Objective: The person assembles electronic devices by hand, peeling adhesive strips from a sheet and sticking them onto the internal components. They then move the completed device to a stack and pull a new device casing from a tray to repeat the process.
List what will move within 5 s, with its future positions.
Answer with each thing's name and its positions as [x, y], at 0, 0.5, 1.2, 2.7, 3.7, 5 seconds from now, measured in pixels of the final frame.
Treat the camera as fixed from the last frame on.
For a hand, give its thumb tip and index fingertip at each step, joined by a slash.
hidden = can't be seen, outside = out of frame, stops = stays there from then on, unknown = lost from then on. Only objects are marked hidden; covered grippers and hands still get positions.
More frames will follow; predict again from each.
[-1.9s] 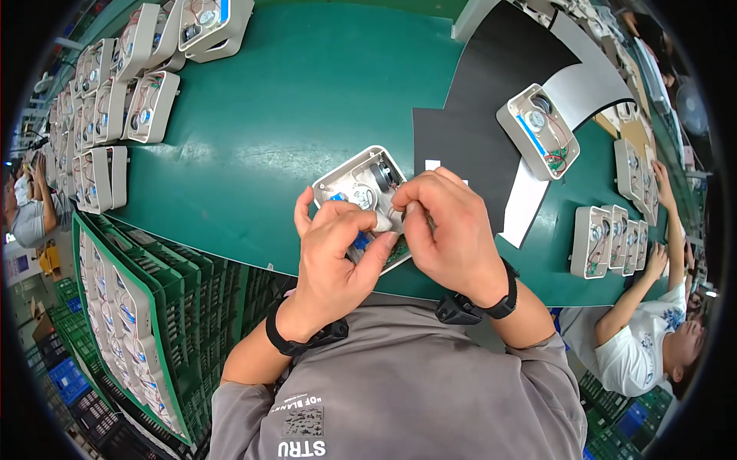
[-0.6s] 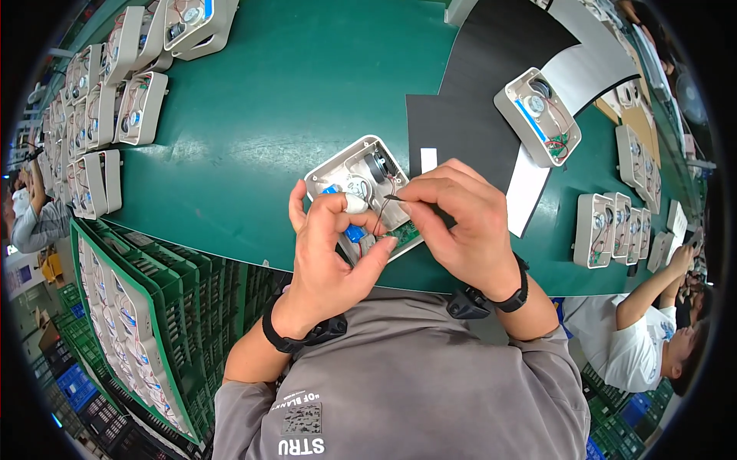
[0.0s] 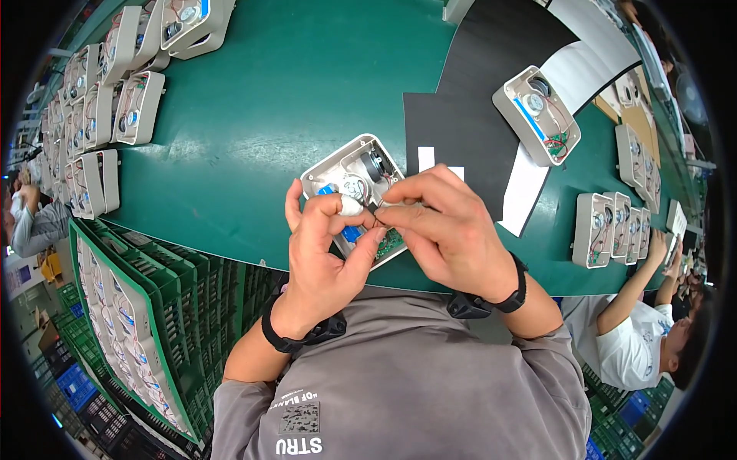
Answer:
small black adhesive strip: [373, 209] [374, 213] [373, 218] [378, 222] [384, 227] [374, 225]
left hand: [376, 232]/[351, 207] [375, 230]/[353, 207] [372, 226]/[351, 204] [374, 235]/[350, 199] [380, 239]/[360, 199] [362, 230]/[355, 224]

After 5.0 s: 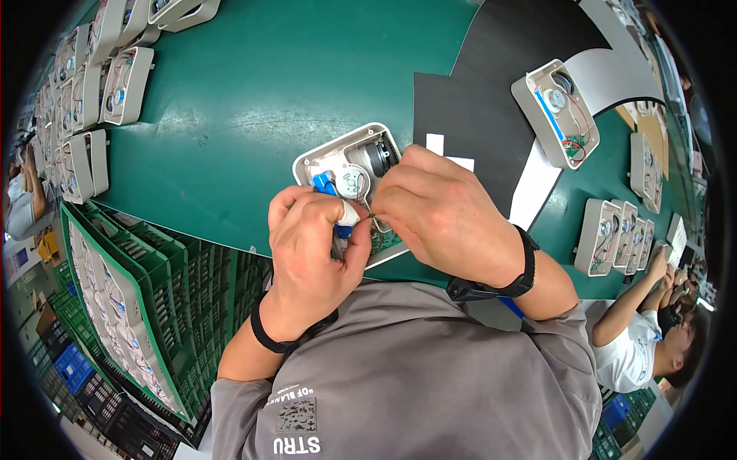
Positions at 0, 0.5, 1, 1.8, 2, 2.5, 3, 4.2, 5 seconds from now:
beige device casing with electronics: [354, 189] [352, 182] [378, 196] [634, 163] [630, 152] hidden hidden hidden hidden
stacked bunch of beige casings: [82, 167] [82, 167] [82, 167] [82, 167] [82, 167] [82, 167] [103, 163] [354, 7] outside
left hand: [359, 220]/[351, 216] [356, 215]/[358, 206] [371, 234]/[380, 215] [360, 187]/[346, 174] [202, 120]/[169, 104] [53, 188]/[57, 193] [69, 151]/[80, 153] [301, 17]/[236, 10] [62, 125]/[71, 129]
right hand: [390, 214]/[387, 209] [390, 209]/[389, 208] [449, 216]/[454, 211] [636, 157]/[641, 164] [648, 166]/[652, 170] [369, 198]/[368, 182] [118, 219]/[111, 161] [457, 49]/[463, 26] [163, 110]/[176, 75]

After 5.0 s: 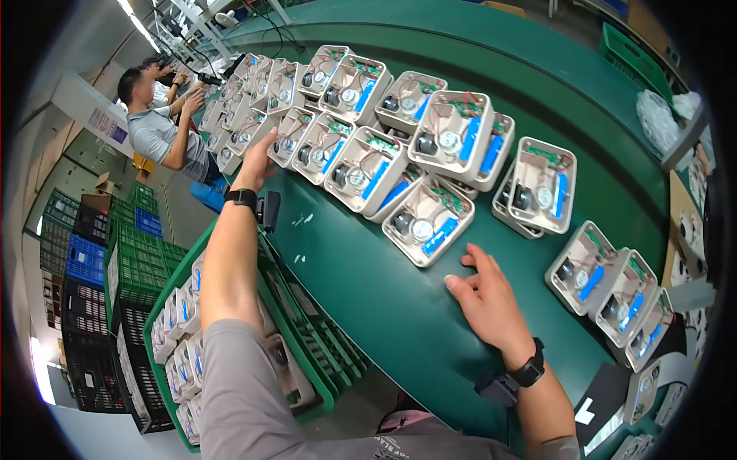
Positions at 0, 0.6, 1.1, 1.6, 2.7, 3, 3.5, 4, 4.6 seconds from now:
beige device casing with electronics: [428, 220] [434, 230] [499, 319] [574, 361] [586, 371] [585, 385] [557, 429] [567, 434] [566, 428]
beige device casing with electronics: [365, 169] [377, 194] [437, 278] [516, 312] [550, 346] stops
stacked bunch of beige casings: [328, 151] [341, 167] [397, 240] [492, 284] [526, 311] stops
left hand: [275, 131]/[276, 141] [296, 141]/[301, 141] [320, 184]/[328, 182] [392, 196]/[397, 190] [562, 391]/[575, 379] [553, 403]/[568, 395] [507, 441]/[522, 438] [538, 429]/[561, 418] [544, 422]/[571, 410]
right hand: [454, 284]/[469, 252] [447, 255]/[479, 225] [499, 337]/[533, 306] [569, 368]/[581, 351] [579, 403]/[583, 404] [579, 401]/[583, 402] [604, 392]/[601, 396] stops

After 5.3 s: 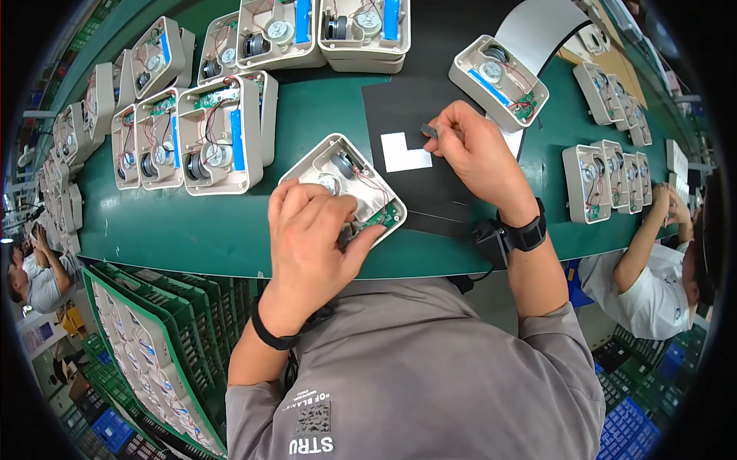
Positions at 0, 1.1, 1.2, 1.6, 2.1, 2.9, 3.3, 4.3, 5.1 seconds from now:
beige device casing with electronics: [343, 195] [324, 195] [324, 195] [326, 198] [328, 203] [327, 207] [326, 208] [326, 210] [332, 212]
small black adhesive strip: [428, 131] [354, 203] [354, 202] [357, 206] [358, 224] [360, 228] [359, 228] [356, 238] [357, 235]
left hand: [365, 223]/[354, 210] [350, 225]/[350, 212] [349, 225]/[349, 212] [351, 227]/[348, 216] [347, 237]/[344, 230] [355, 240]/[347, 232] [352, 242]/[346, 233] [354, 247]/[341, 241] [345, 246]/[344, 235]
right hand: [440, 126]/[440, 134] [372, 216]/[368, 208] [374, 217]/[370, 208] [374, 216]/[371, 205] [373, 229]/[367, 220] [373, 225]/[366, 217] [374, 225]/[366, 217] [371, 231]/[367, 226] [371, 234]/[370, 228]

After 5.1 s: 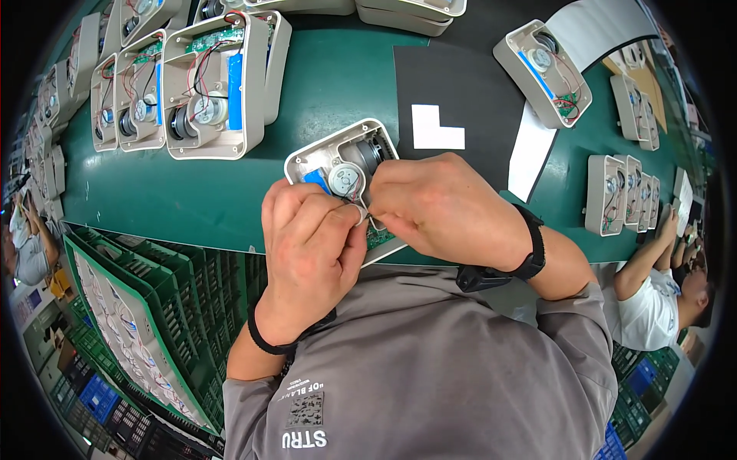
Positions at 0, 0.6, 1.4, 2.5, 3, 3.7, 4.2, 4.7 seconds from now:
beige device casing with electronics: [347, 187] [350, 183] [635, 114] [645, 121] stops
beige device casing with electronics: [211, 87] [211, 87] [205, 78] [349, 176] [342, 169] [343, 163] [363, 176] [357, 172]
small black adhesive strip: [368, 214] [348, 204] hidden hidden hidden hidden hidden hidden
small black adhesive strip: hidden hidden hidden hidden [476, 106] [472, 113] [393, 155] [379, 178]
left hand: [354, 224]/[355, 214] [341, 216]/[336, 209] [251, 107]/[217, 81] [339, 241]/[346, 224] [337, 228]/[326, 191] [377, 185]/[354, 164] [371, 207]/[368, 186] [369, 203]/[361, 176]
right hand: [386, 214]/[385, 208] [395, 193]/[404, 186] [631, 111]/[631, 116] [443, 129]/[454, 129] [486, 106]/[488, 111] [485, 111]/[488, 117] [408, 166]/[418, 162] [397, 197]/[397, 188]

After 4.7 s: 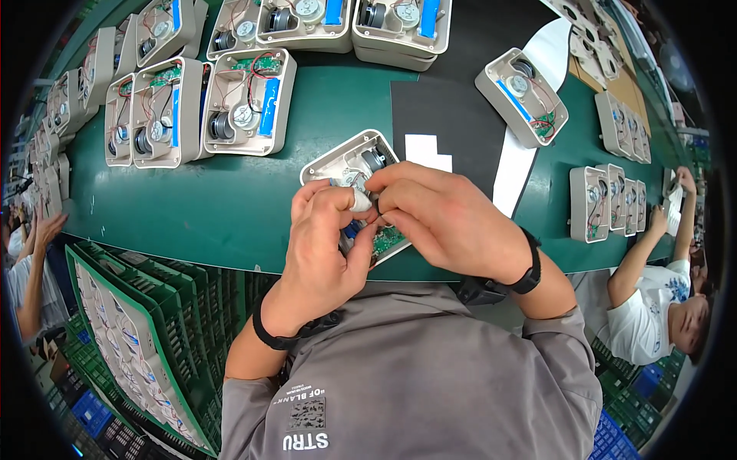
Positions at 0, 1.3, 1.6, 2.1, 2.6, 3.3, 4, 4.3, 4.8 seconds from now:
small black adhesive strip: [375, 200] [381, 212] [383, 214] [382, 213] [382, 214] [383, 214] [378, 216] [382, 225] hidden
left hand: [367, 225]/[359, 199] [369, 220]/[372, 211] [371, 221]/[369, 209] [369, 220]/[366, 207] [380, 221]/[380, 218] [377, 223]/[376, 216] [363, 221]/[358, 214] [366, 231]/[360, 216] [365, 231]/[364, 217]

